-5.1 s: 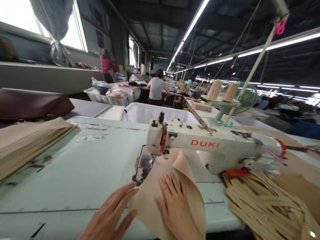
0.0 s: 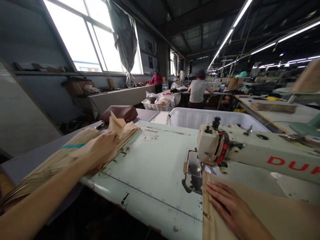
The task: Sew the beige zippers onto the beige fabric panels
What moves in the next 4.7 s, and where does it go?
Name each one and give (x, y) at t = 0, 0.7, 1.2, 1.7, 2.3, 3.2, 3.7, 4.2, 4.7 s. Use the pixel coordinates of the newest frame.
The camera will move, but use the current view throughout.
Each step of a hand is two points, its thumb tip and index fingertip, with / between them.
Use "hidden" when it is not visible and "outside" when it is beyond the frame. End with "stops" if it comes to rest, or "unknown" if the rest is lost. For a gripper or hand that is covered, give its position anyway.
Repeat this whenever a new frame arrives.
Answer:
beige fabric panel with zipper: (255, 213) outside outside outside outside (265, 228) (267, 224) (272, 238) outside
beige fabric panel with slit: (105, 141) (182, 200) (184, 204) (181, 208) (181, 208) (181, 193) (182, 186) (181, 202) (179, 220)
left hand: (130, 142)/(128, 140) (196, 180)/(198, 172) (207, 189)/(211, 178) (201, 193)/(202, 177) (201, 199)/(205, 182) (202, 198)/(207, 177) (202, 196)/(207, 175) (204, 197)/(206, 177) outside
right hand: (213, 201)/(204, 189) (215, 207)/(206, 190) (217, 215)/(204, 197) (219, 213)/(205, 195) (218, 212)/(204, 193) (212, 190)/(204, 176) (212, 188)/(204, 173) (215, 192)/(208, 178) outside

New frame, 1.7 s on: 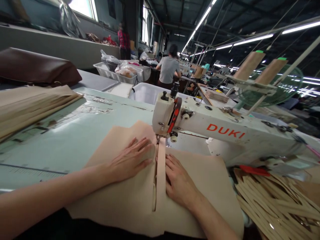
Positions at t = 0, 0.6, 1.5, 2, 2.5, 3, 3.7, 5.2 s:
beige fabric panel with zipper: (198, 190) (198, 191) (193, 177) (195, 174) (196, 183) (200, 192) (196, 190) (198, 186)
beige fabric panel with slit: (122, 181) (122, 182) (125, 167) (128, 160) (122, 176) (114, 196) (99, 204) (113, 194)
left hand: (150, 163)/(155, 148) (150, 168)/(157, 153) (151, 167)/(158, 148) (151, 165)/(159, 146) (152, 166)/(158, 148) outside/(151, 226) (127, 214)/(145, 193) (126, 238)/(152, 227)
right hand: (164, 175)/(154, 164) (162, 175)/(153, 162) (161, 158)/(157, 147) (161, 157)/(157, 145) (163, 159)/(160, 148) outside (163, 218)/(151, 210) (161, 224)/(157, 237)

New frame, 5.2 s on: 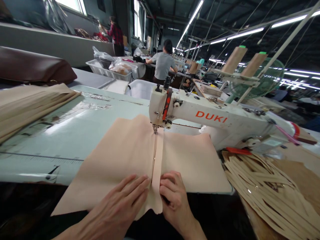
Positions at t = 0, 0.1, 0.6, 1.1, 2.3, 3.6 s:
beige fabric panel with zipper: (190, 163) (189, 163) (191, 162) (188, 155) (193, 145) (190, 136)
beige fabric panel with slit: (120, 167) (121, 166) (121, 159) (123, 148) (128, 141) (134, 126)
left hand: (132, 200)/(153, 193) (139, 206)/(153, 190) unknown
right hand: (159, 190)/(156, 199) (164, 189)/(158, 195) (160, 171)/(150, 161) (162, 158)/(151, 151) (160, 130)/(160, 130) (164, 135)/(161, 136)

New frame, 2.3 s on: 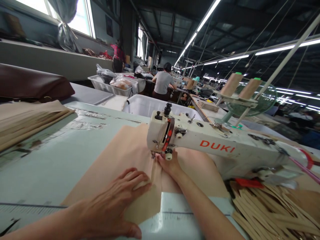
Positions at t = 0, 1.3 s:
beige fabric panel with zipper: (196, 173) (193, 162)
beige fabric panel with slit: (120, 173) (129, 153)
left hand: (138, 235)/(154, 189) (147, 187)/(159, 165)
right hand: (158, 155)/(158, 155) (164, 162)/(159, 163)

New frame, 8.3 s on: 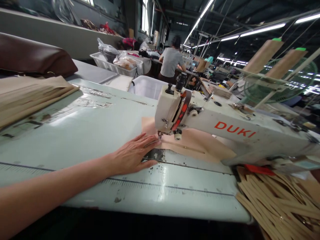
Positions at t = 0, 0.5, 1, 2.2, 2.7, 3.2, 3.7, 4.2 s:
beige fabric panel with slit: (187, 142) (190, 141) (191, 142) (200, 183) (191, 202) (190, 194) (188, 197) (184, 195)
left hand: (156, 162)/(163, 142) (156, 162)/(165, 146) (155, 161)/(165, 144) (141, 213)/(145, 202) (153, 236)/outside (148, 224)/outside (148, 218)/(162, 224) (148, 217)/(156, 221)

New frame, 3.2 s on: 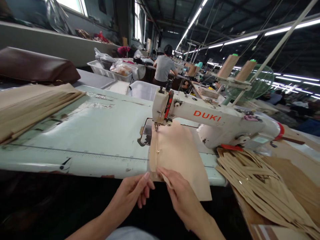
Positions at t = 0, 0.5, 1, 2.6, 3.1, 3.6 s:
beige fabric panel with slit: (178, 159) (176, 160) (174, 159) (175, 146) (174, 145) (173, 144)
left hand: (150, 174)/(151, 192) (151, 172)/(160, 179) (150, 173)/(156, 178) (151, 158)/(159, 139) (151, 153)/(159, 138) (151, 145)/(160, 134)
right hand: (166, 184)/(158, 171) (163, 177)/(155, 174) (155, 185)/(149, 176) unknown

